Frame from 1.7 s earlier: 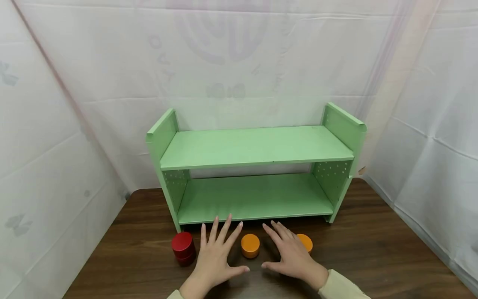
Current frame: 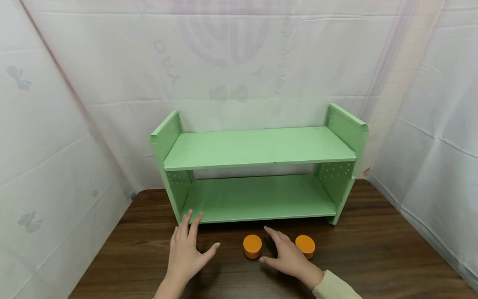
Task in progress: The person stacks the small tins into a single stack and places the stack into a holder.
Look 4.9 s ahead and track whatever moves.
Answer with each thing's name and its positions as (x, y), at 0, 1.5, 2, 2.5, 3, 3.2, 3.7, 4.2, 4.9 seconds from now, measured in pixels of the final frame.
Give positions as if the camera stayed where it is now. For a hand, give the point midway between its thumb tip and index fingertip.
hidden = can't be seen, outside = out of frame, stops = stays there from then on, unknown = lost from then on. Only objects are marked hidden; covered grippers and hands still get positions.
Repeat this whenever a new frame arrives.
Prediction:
left hand: (203, 229) (175, 237) (174, 241) (177, 245) (179, 248) (180, 248) (182, 251) stops

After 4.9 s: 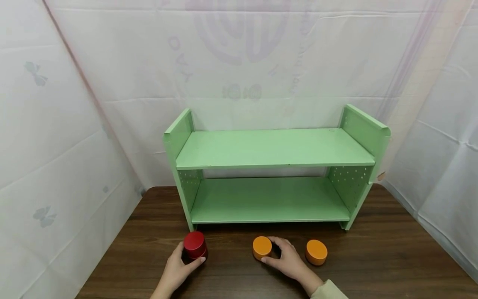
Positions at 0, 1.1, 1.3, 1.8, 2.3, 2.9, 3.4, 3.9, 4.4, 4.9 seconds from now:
red round tin: (196, 246) (198, 248) (199, 248) (202, 248) (203, 249) (207, 250) (210, 251) (214, 251) (218, 253) (222, 252)
orange round tin: (262, 248) (262, 248) (262, 247) (252, 246) (252, 246) (252, 245) stops
left hand: (192, 251) (194, 252) (195, 253) (199, 254) (201, 254) (203, 255) (208, 257) (212, 258) (216, 259) (220, 260)
right hand: (258, 250) (256, 250) (257, 249) (258, 246) (249, 248) (246, 247) (245, 248) (245, 244) stops

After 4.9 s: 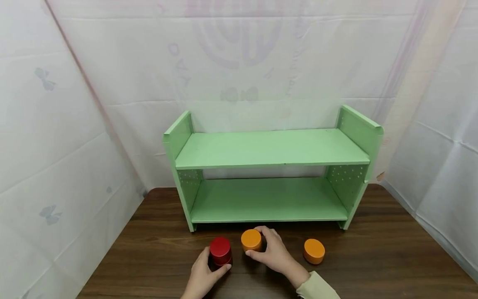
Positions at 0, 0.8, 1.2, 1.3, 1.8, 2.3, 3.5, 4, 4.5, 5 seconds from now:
red round tin: (221, 251) (228, 252) (231, 254) (231, 254) (234, 254) (238, 257) (244, 254) stops
left hand: (219, 258) (226, 260) (230, 261) (230, 261) (234, 260) (239, 260) (244, 256) stops

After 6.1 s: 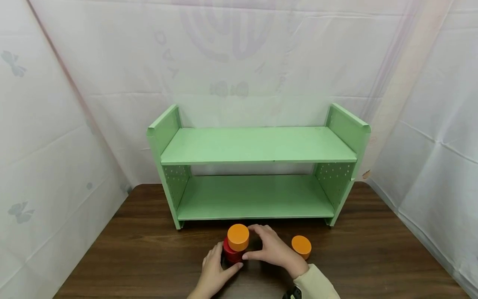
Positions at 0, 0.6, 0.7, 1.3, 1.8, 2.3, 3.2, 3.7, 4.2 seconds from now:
right hand: (238, 243) (246, 241) (247, 241) (259, 238) (272, 241) (284, 243) (292, 246) (292, 248) (293, 250)

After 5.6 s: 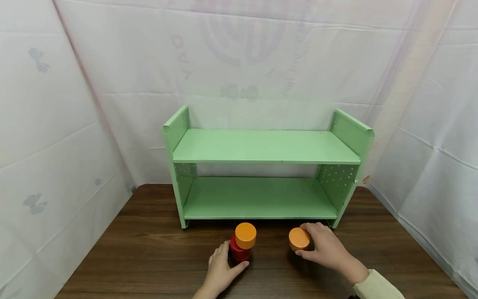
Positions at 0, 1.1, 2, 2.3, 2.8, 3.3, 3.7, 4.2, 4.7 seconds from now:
orange round tin: (299, 239) (284, 229) (276, 226) (273, 224) (263, 225) (254, 227) (249, 227) (246, 227) (242, 226)
right hand: (292, 242) (278, 230) (269, 226) (266, 225) (255, 227) (247, 229) (242, 229) (237, 229) (234, 228)

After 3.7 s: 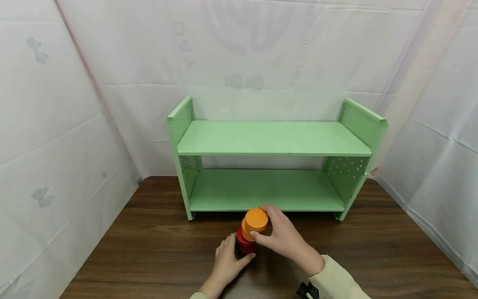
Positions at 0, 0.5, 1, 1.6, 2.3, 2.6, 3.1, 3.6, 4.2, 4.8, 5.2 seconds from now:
right hand: (248, 223) (244, 222) (241, 221) (238, 220) (239, 219) (239, 220) (246, 224) (249, 233) (246, 242) (244, 246) (242, 245)

